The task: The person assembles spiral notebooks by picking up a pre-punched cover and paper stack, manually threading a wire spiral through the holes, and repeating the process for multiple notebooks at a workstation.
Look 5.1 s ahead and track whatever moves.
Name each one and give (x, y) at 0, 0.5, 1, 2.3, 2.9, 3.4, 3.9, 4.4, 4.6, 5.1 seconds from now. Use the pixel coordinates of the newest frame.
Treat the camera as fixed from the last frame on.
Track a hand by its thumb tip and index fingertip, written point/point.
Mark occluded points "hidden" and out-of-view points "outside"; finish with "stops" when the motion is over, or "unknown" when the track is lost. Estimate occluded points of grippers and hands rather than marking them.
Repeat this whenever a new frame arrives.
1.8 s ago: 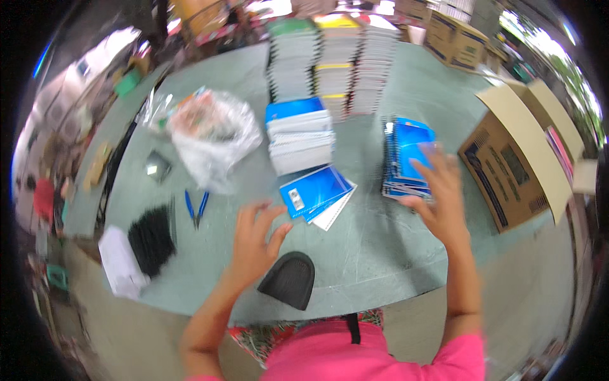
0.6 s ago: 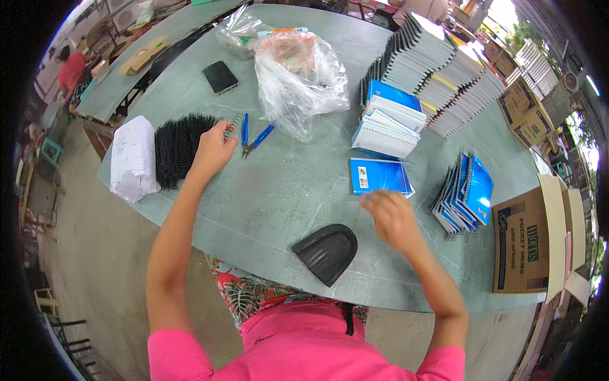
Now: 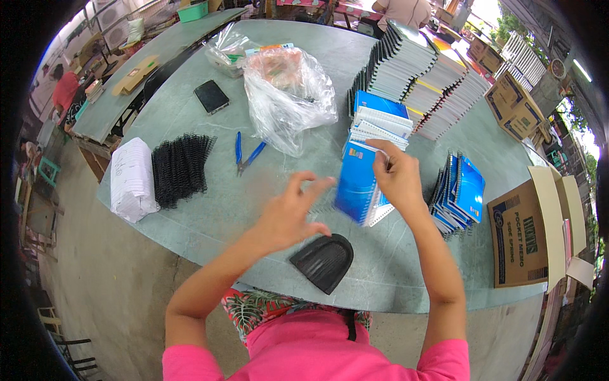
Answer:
black rubber pad: (324, 262) (324, 262) (324, 262) (324, 262) (323, 202) (323, 195) (334, 194) (333, 197) (350, 211) (321, 284)
blue pocket notebook: (358, 182) (340, 210) (338, 210) (333, 206) (345, 215) (344, 219) (346, 220) (349, 220) (352, 221) (336, 207)
black wire spiral: (322, 205) (312, 190) (319, 201) (297, 194) (320, 203) (337, 209) (335, 213) (340, 216) (337, 211) (329, 200)
left hand: (323, 216)/(324, 188) (324, 203)/(318, 187) (320, 209)/(320, 194) (328, 225)/(325, 210) (312, 208)/(323, 190) (317, 199)/(326, 178) (322, 180)/(327, 160) (333, 201)/(340, 184) (337, 199)/(345, 180) (331, 267)/(340, 256)
right hand: (372, 161)/(366, 150) (348, 213)/(350, 204) (334, 216)/(345, 209) (330, 210)/(330, 193) (354, 219)/(354, 210) (352, 222)/(352, 212) (349, 224)/(347, 213) (348, 224)/(345, 210) (348, 225)/(347, 208) (348, 218)/(345, 204)

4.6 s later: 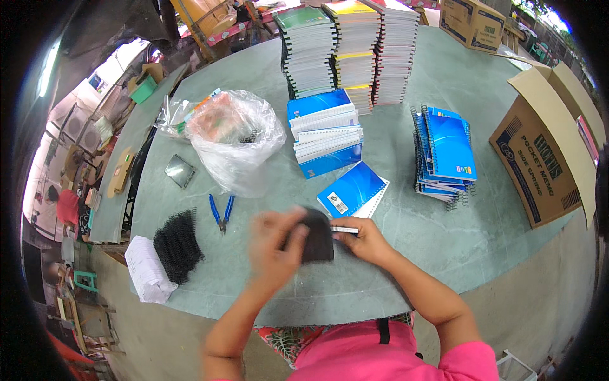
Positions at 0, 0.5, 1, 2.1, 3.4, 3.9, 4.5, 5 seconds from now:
black rubber pad: (312, 235) (327, 305) (319, 301) stops
blue pocket notebook: (341, 231) (318, 224) (319, 228) (319, 228) (447, 110) (439, 141) stops
blue pocket notebook: (353, 191) (353, 191) (353, 191) (353, 191) (353, 191) (354, 191) (348, 241) (346, 249)
black wire spiral: (324, 226) (311, 219) (313, 220) (300, 225) (472, 113) (460, 146) stops
left hand: (297, 229)/(293, 209) (330, 286)/(336, 272) (333, 354)/(360, 323) (337, 235)/(337, 221) (448, 152)/(459, 116) (340, 199)/(334, 188) (355, 239)/(361, 198) (355, 244)/(354, 213)
right hand: (334, 239)/(325, 224) (329, 234)/(322, 221) (330, 233)/(323, 218) (337, 234)/(331, 226) (378, 225)/(376, 215) (361, 195)/(374, 172) (361, 233)/(360, 196) (360, 234)/(364, 204)

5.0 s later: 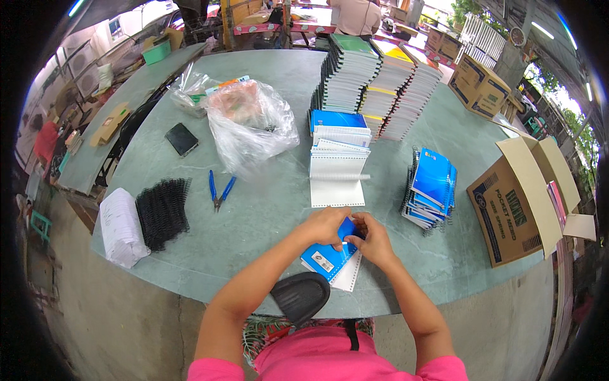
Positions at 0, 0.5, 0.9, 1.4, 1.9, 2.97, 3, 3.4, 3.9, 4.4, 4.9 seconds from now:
black rubber pad: (302, 296) (296, 295) (292, 267) stops
blue pocket notebook: (331, 252) (334, 259) (323, 205) (319, 218) (321, 224) (321, 232) (322, 232) (326, 228) (327, 228) (321, 226) (310, 223)
black wire spiral: hidden hidden hidden hidden hidden (163, 168) (166, 165) (287, 232) (286, 226) (267, 230) (270, 213)
left hand: (338, 250)/(341, 223) (337, 254)/(341, 233) (307, 204)/(297, 188) (303, 229)/(298, 218) (311, 226)/(305, 211) (178, 173)/(175, 173) (177, 169)/(175, 170) (292, 237)/(288, 231) (288, 229)/(281, 225) (285, 232)/(277, 231) (295, 264)/(288, 248)
right hand: (344, 242)/(352, 217) (288, 328)/(281, 311) (358, 225)/(382, 202) (343, 228)/(351, 211) (336, 228)/(346, 212) (302, 236)/(308, 230) (300, 236)/(307, 230) (300, 230)/(305, 225) (300, 232)/(299, 223) (298, 230)/(297, 221) (300, 223)/(299, 211)

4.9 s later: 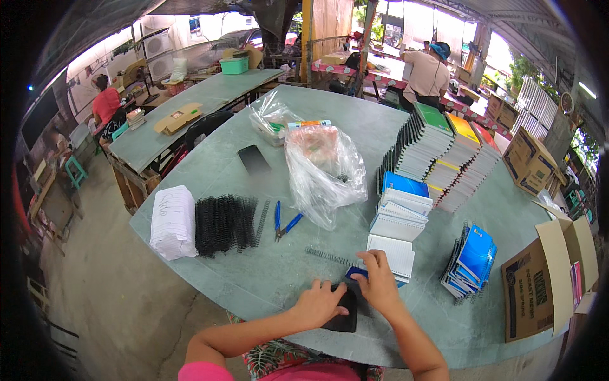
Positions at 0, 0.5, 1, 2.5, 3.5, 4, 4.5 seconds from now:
black rubber pad: (341, 311) (343, 260) (355, 262) (344, 320) (349, 282) (361, 288) (373, 295)
blue pocket notebook: (366, 274) (369, 287) (369, 284) (364, 286) (368, 287) (374, 289) (379, 295)
black wire spiral: (332, 256) (346, 264) (360, 272) (348, 278) (345, 270) (344, 266) (332, 264)
left hand: (338, 306)/(337, 290) (341, 268)/(348, 255) (342, 258)/(349, 243) (348, 288)/(344, 274) (338, 278)/(346, 265) (351, 279)/(360, 265) (367, 290)/(376, 278)
right hand: (356, 272)/(360, 261) (382, 286)/(382, 278) (383, 284)/(386, 278) (370, 294)/(369, 283) (373, 287)/(371, 283) (368, 292)/(369, 283) (367, 294)/(365, 281)

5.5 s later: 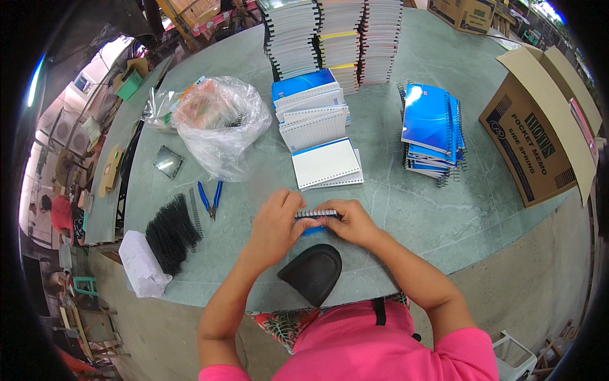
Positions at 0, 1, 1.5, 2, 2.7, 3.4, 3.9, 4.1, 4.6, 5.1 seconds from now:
blue pocket notebook: (312, 221) (294, 219) (322, 196) (440, 111) stops
blue pocket notebook: (336, 179) (336, 179) (336, 179) (336, 179) (330, 175) (322, 186) (327, 176) (333, 179) (331, 186) (336, 187)
black wire spiral: (309, 213) (279, 216) (322, 199) (421, 105) stops
thin bunch of punched sheets: hidden hidden hidden hidden hidden hidden hidden hidden (322, 175) (335, 180)
left hand: (307, 221)/(304, 203) (326, 224)/(328, 210) (304, 209)/(301, 188) (281, 209)/(277, 203) (320, 191)/(312, 171) (302, 201)/(307, 185) (308, 189)/(304, 169) (309, 194)/(309, 176) (303, 193)/(306, 180) (313, 194)/(314, 182)
right hand: (320, 220)/(314, 210) (321, 222)/(315, 213) (345, 209)/(326, 188) (404, 150)/(413, 124) (340, 177)/(339, 156) (344, 182)/(338, 173) (343, 188)/(340, 149) (342, 190)/(347, 139) (352, 189)/(349, 163) (349, 189)/(355, 152)

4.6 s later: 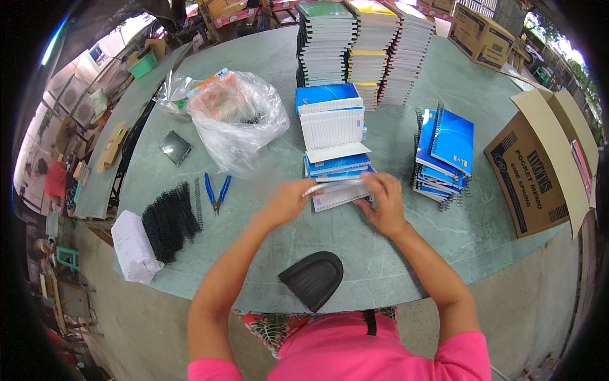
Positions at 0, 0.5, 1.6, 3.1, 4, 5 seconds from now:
blue pocket notebook: (341, 197) (346, 198) (330, 245) (327, 246) (326, 245) (320, 214)
thin bunch of punched sheets: (333, 185) (345, 192) (353, 214) (357, 174) (324, 161) (333, 177)
left hand: (311, 200)/(316, 188) (321, 202)/(324, 190) (316, 222)/(327, 211) (329, 189)/(332, 170) (297, 182)/(305, 165) (215, 204)/(206, 186)
right hand: (360, 202)/(362, 177) (357, 202)/(368, 167) (356, 254)/(343, 244) (353, 253)/(341, 245) (349, 250)/(340, 243) (300, 226)/(304, 216)

